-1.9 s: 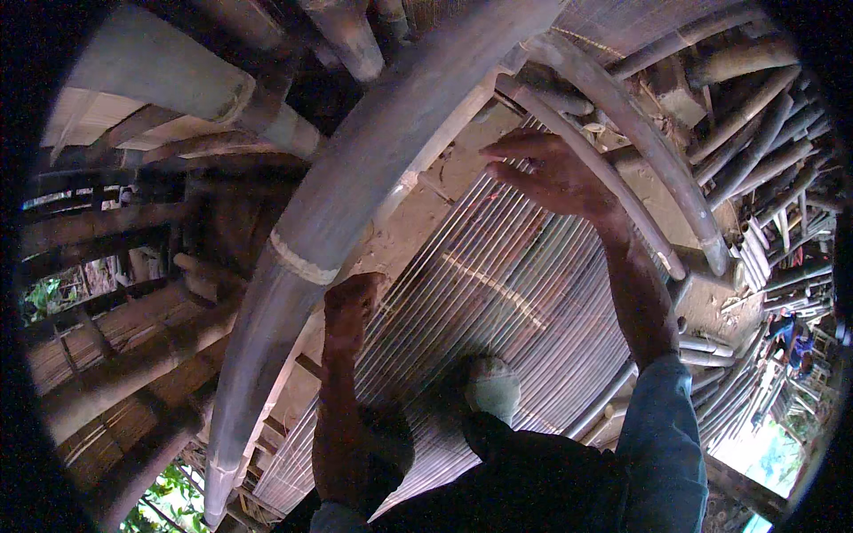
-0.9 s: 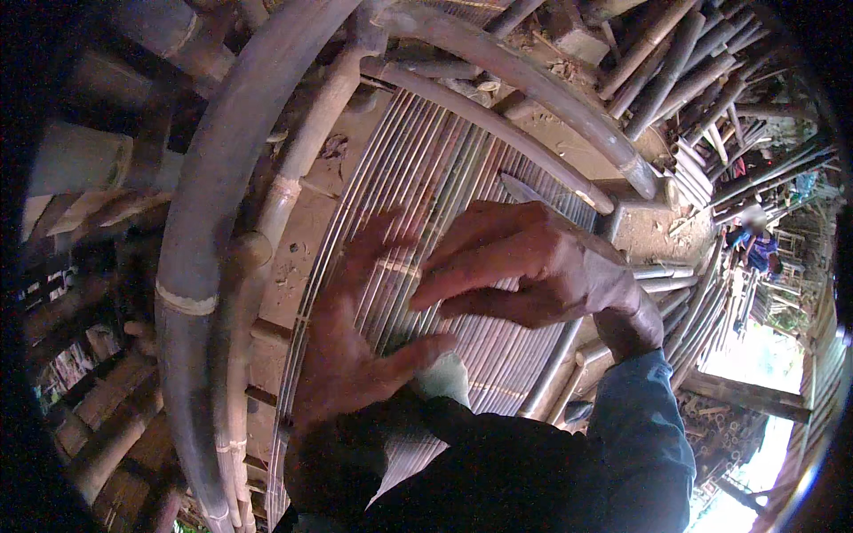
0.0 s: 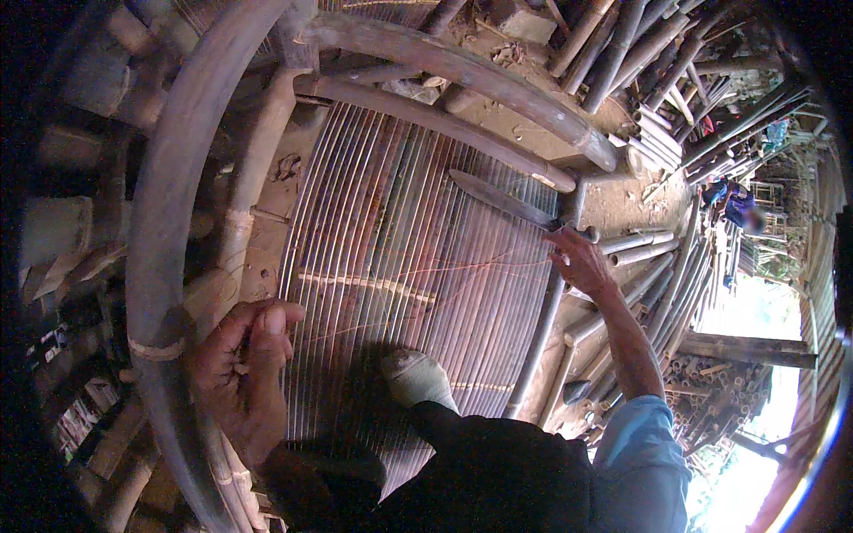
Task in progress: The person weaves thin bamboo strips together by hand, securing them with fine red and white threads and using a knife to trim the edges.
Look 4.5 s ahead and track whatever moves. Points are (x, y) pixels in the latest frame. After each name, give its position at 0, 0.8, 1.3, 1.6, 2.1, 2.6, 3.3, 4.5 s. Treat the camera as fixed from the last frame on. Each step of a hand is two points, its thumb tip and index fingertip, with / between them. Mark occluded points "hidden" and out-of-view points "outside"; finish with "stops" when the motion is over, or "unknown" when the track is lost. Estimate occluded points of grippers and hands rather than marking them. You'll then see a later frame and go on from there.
thin reddish thread: (446, 273) (444, 273) (441, 364) (342, 353) (317, 319) (409, 281) hidden hidden
left hand: (272, 311)/(285, 315) (314, 327)/(321, 328) (437, 378)/(429, 345) (322, 397)/(296, 362) (243, 405)/(253, 413) (303, 262)/(298, 255) (301, 237)/(285, 235) (313, 229)/(314, 228)
right hand: (554, 256)/(549, 239) (591, 304)/(582, 289) (428, 270)/(407, 198) (360, 357)/(317, 323) (354, 200)/(342, 171) (308, 215)/(288, 206) (343, 166)/(334, 154) (526, 216)/(532, 188)

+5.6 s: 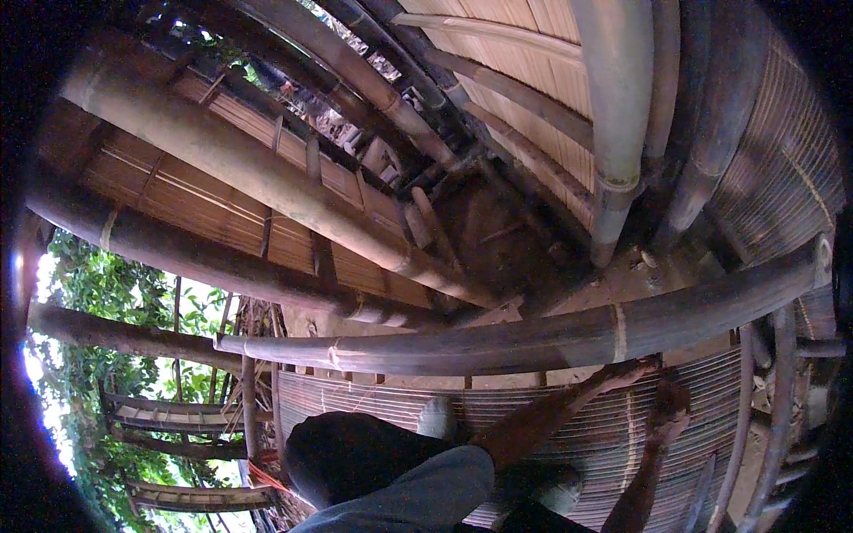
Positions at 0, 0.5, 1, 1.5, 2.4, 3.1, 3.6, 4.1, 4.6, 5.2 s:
left hand: (644, 371)/(643, 368) (634, 368)/(636, 367) (646, 367)/(649, 371) (638, 371)/(639, 364) (414, 398)/(418, 384) (390, 468)/(380, 447) (313, 413)/(313, 425) (247, 440)/(242, 447) (249, 425)/(237, 424) (230, 394)/(226, 391)
right hand: (675, 400)/(678, 392) (663, 399)/(656, 393) (703, 365)/(688, 350) (659, 401)/(653, 412) (523, 377)/(533, 370) (549, 369)/(562, 368) (583, 350)/(603, 338) (576, 352)/(595, 341) (583, 346)/(598, 342) (571, 354)/(587, 361)

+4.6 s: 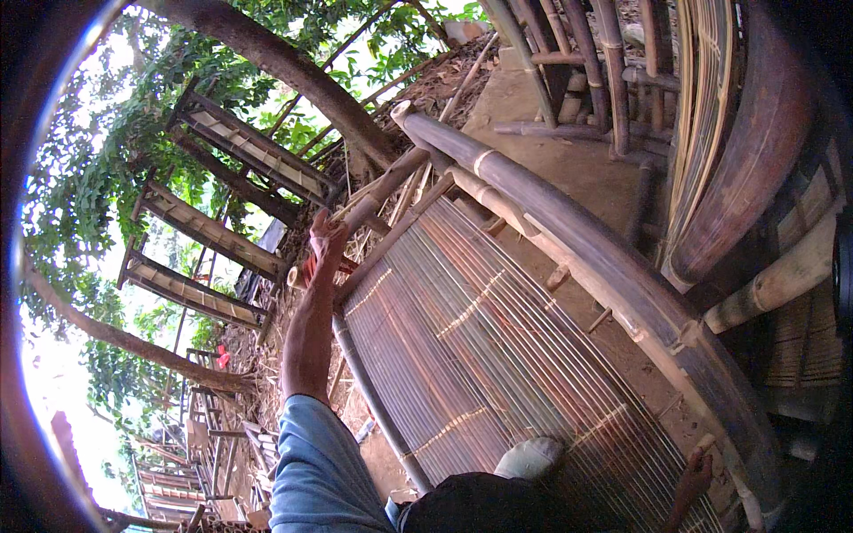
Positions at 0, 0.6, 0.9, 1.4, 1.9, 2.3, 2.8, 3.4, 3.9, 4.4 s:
long thin bamboo strip: hidden (335, 159) (329, 161) (338, 166) (386, 248) (472, 349) (572, 429) (574, 403) (564, 358) (582, 353)
left hand: (342, 224)/(327, 211) (360, 177)/(356, 169) (351, 187)/(346, 184) (362, 195)/(357, 199) (425, 356)/(423, 358) (560, 483)/(581, 466) (561, 427)/(567, 409) (596, 441)/(608, 423) (614, 426)/(616, 403) (601, 387)/(593, 369)
right hand: (701, 451)/(702, 456) (692, 449)/(690, 463) (690, 447)/(691, 455) (693, 448)/(700, 447) (696, 448)/(697, 454) (611, 477)/(608, 475) (685, 530)/(678, 523) (673, 524)/(689, 517) outside (695, 518)/(699, 523)

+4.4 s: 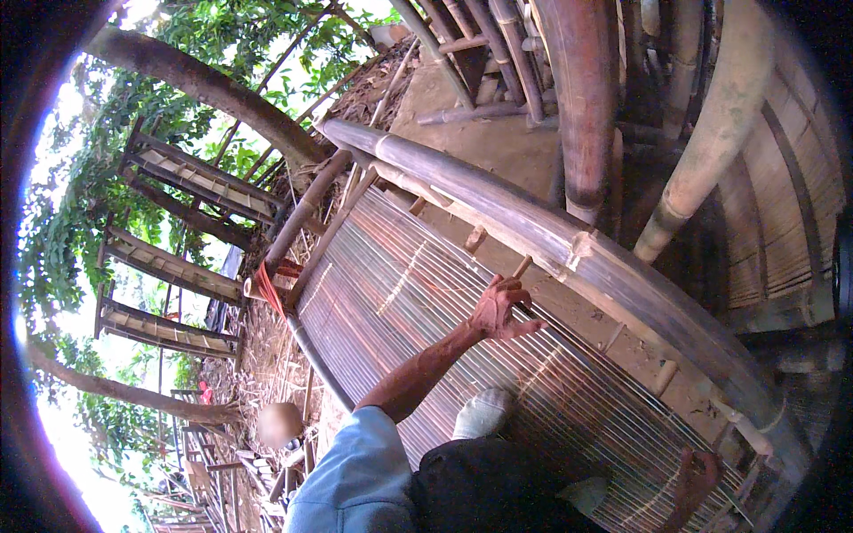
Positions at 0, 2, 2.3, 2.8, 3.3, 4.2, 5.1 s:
long thin bamboo strip: (513, 300) (584, 339) (625, 367) (618, 364) (608, 360) (593, 353) (593, 353)
left hand: (539, 328)/(527, 313) (602, 485)/(624, 477) (650, 407)/(673, 392) (606, 351)/(614, 349) (608, 354)/(611, 350) (597, 362)/(610, 358) (621, 495)/(627, 488)
right hand: (686, 454)/(694, 459) (719, 452)/(744, 450) (718, 448)/(741, 448) (714, 451)/(738, 453) (713, 451)/(736, 453) (694, 463)/(713, 466) (673, 478)/(684, 474)

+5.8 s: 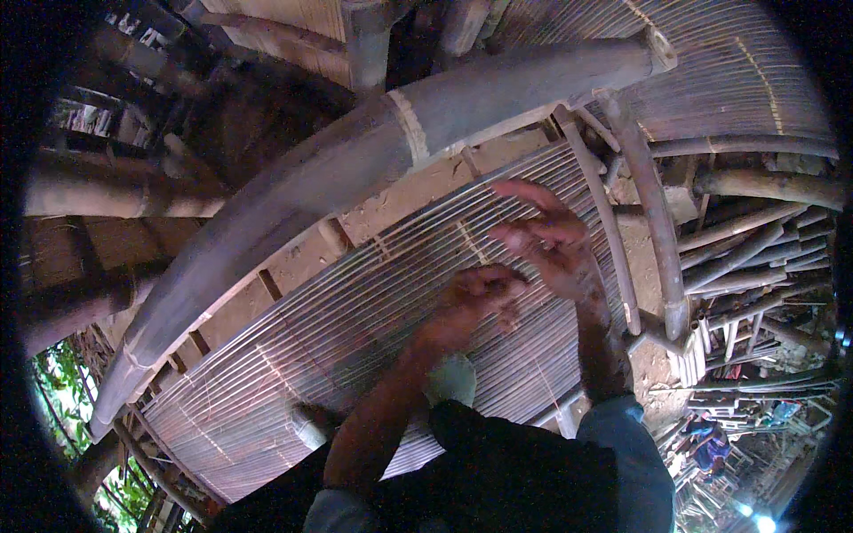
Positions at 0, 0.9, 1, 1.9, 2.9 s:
thin reddish thread: (517, 266) (482, 212) (489, 215) (571, 229) (502, 205)
left hand: (514, 297)/(513, 279) (448, 177)/(442, 174) (457, 174)/(452, 170) (459, 177)/(459, 173) (467, 186)/(468, 182)
right hand: (508, 240)/(512, 226) (469, 180)/(464, 167) (477, 182)/(477, 170) (717, 346)/(722, 346) (555, 182)/(518, 175)

